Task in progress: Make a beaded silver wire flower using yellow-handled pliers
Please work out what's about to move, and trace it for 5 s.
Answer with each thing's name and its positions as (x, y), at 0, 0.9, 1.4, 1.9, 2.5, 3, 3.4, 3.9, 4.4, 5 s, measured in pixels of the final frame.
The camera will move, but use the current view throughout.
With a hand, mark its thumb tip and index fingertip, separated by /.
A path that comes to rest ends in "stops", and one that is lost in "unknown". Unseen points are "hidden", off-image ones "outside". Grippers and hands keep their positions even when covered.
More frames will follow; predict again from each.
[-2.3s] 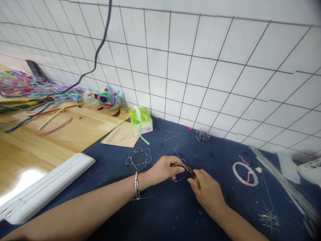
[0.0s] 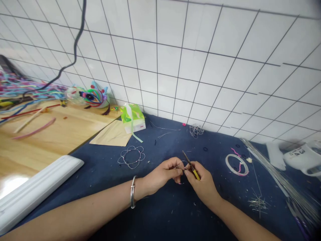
yellow-handled pliers: (192, 167) (191, 170) (193, 162) (195, 157) (202, 155) (189, 166) stops
beaded silver wire loop: (181, 175) (182, 176) (181, 173) (185, 177) (185, 181) (172, 166) stops
left hand: (183, 170)/(184, 171) (182, 171)/(181, 168) (182, 171)/(178, 168) (186, 176)/(184, 173) (186, 172)/(184, 172) (175, 159)/(174, 159) stops
right hand: (188, 171)/(186, 169) (188, 172)/(186, 170) (191, 168)/(187, 165) (190, 166)/(190, 160) (194, 163)/(195, 156) (189, 175)/(188, 163) (188, 173)/(188, 162) stops

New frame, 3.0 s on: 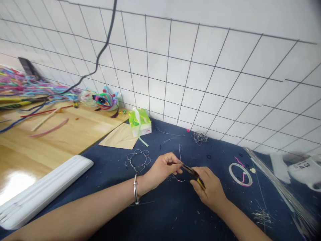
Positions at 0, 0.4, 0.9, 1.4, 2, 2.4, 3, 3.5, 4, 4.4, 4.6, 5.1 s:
beaded silver wire loop: (178, 172) (177, 173) (177, 173) (178, 175) (178, 174) (178, 174) (185, 191) (184, 190) (180, 181) (178, 180) (174, 182) (172, 170)
left hand: (181, 165)/(180, 165) (180, 165)/(178, 162) (180, 164)/(178, 162) (180, 165)/(179, 163) (180, 165)/(179, 163) (180, 164)/(181, 163) (189, 181)/(190, 179) (188, 179)/(188, 177) (184, 170)/(183, 169) (185, 173)/(185, 174) (184, 175)/(184, 174) (174, 156)/(176, 155)
right hand: (194, 182)/(193, 170) (193, 180)/(193, 169) (192, 179)/(193, 170) (193, 180)/(193, 169) (191, 180)/(192, 170) (194, 175)/(195, 167) (195, 171)/(192, 172) (197, 171)/(195, 173) (198, 173)/(195, 173) (199, 174)/(194, 172) (197, 173)/(191, 170) (176, 185)/(182, 170)

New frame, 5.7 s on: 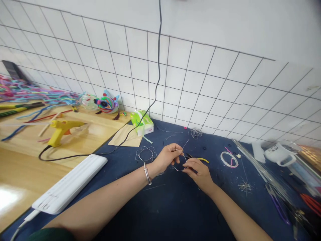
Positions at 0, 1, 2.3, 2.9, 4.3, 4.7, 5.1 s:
beaded silver wire loop: (180, 162) (184, 168) (183, 170) (183, 172) (187, 171) stops
left hand: (182, 151)/(183, 151) (185, 160)/(185, 161) (185, 161)/(185, 162) (186, 162)/(188, 164) (188, 161)/(187, 162) (189, 161)/(189, 163) (191, 165)/(190, 165)
right hand: (186, 170)/(183, 166) (190, 165)/(187, 166) (192, 163)/(188, 162) (192, 163)/(188, 161) (193, 164)/(192, 163) stops

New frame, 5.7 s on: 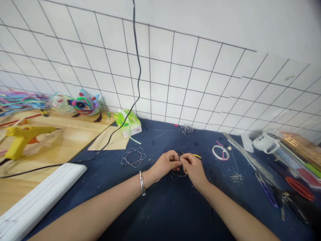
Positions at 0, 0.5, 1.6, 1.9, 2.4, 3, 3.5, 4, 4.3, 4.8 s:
yellow-handled pliers: (189, 155) (189, 155) (189, 155) (187, 156) (187, 154) (184, 158) stops
beaded silver wire loop: (179, 168) (176, 169) (177, 166) (173, 167) (167, 161) (166, 158) stops
left hand: (182, 163)/(179, 161) (179, 163)/(178, 160) (178, 158)/(179, 159) (174, 153)/(174, 156) (169, 148)/(168, 152) (167, 147)/(167, 151) (168, 148)/(168, 152) (169, 149)/(169, 152) (168, 147)/(171, 149) (169, 146)/(171, 148)
right hand: (183, 159)/(181, 160) (182, 159)/(180, 160) (183, 158)/(180, 159) (183, 160)/(184, 154) (186, 157)/(185, 156) (183, 160)/(182, 164) stops

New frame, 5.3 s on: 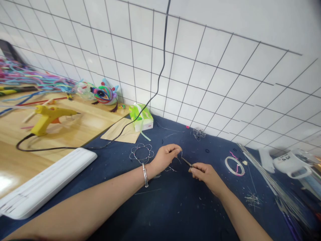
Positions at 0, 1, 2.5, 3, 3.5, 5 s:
left hand: (180, 149)/(182, 151) (180, 150)/(182, 153) (180, 153)/(181, 157) stops
right hand: (193, 169)/(190, 173) (194, 169)/(193, 168) (196, 169)/(195, 162) stops

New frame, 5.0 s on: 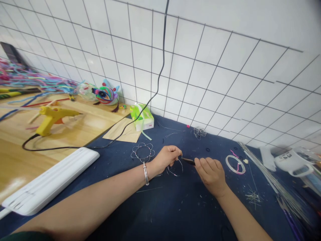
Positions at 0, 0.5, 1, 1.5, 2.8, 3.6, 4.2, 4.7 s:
beaded silver wire loop: (175, 167) (175, 166) (175, 167) (175, 167) (175, 165) (181, 166) (185, 173) (182, 167)
left hand: (182, 152)/(182, 156) (182, 151)/(182, 156) (181, 152)/(182, 156) (181, 152)/(181, 156) (183, 154)/(184, 158) (183, 153)/(184, 156) (188, 160)/(189, 163) (184, 154)/(184, 157)
right hand: (199, 167)/(195, 160) (199, 167)/(195, 161) (199, 167)/(195, 160) (199, 167)/(195, 160) (193, 172)/(194, 172) (192, 171)/(191, 166) (195, 171)/(193, 168) (195, 170)/(194, 167)

